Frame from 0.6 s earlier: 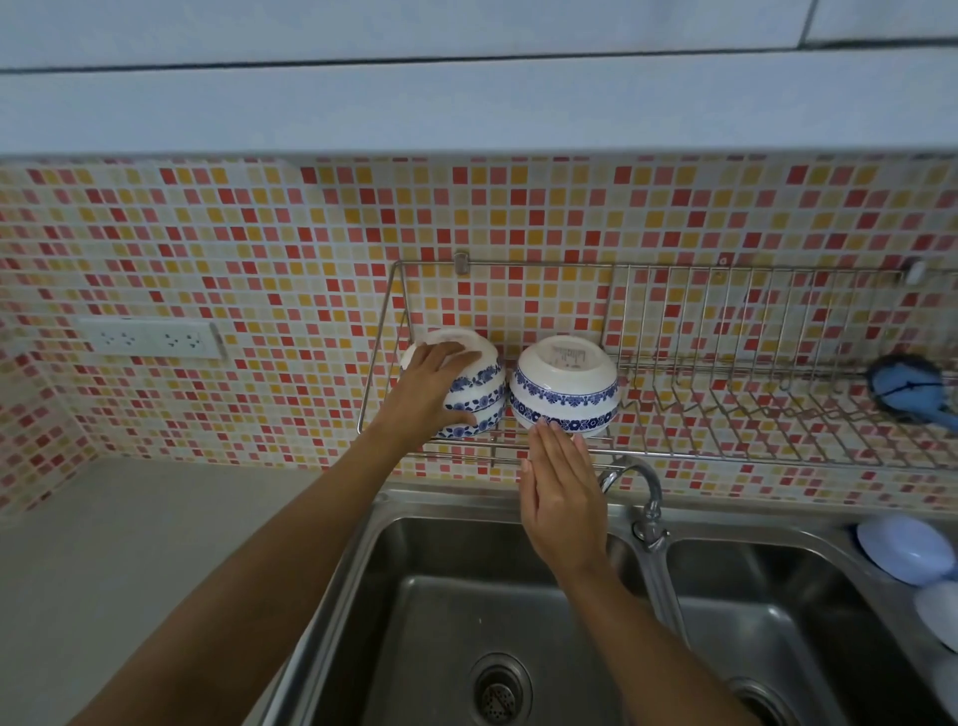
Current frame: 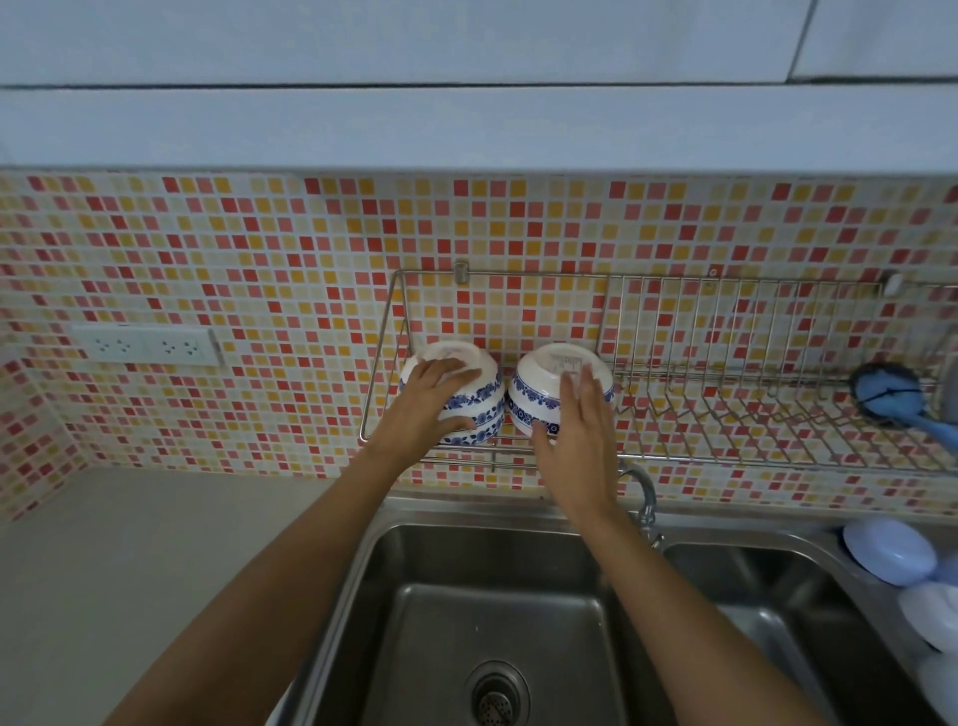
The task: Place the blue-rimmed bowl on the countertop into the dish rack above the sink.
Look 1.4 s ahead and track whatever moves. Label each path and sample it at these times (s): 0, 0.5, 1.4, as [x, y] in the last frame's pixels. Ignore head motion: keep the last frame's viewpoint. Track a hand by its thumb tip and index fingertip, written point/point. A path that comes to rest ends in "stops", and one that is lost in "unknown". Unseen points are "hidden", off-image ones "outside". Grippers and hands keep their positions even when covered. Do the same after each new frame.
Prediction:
left hand: [472, 422]/[473, 367] [463, 405]/[439, 363] [441, 456]/[425, 408]
right hand: [537, 422]/[565, 378] [550, 422]/[566, 395] [557, 460]/[571, 419]

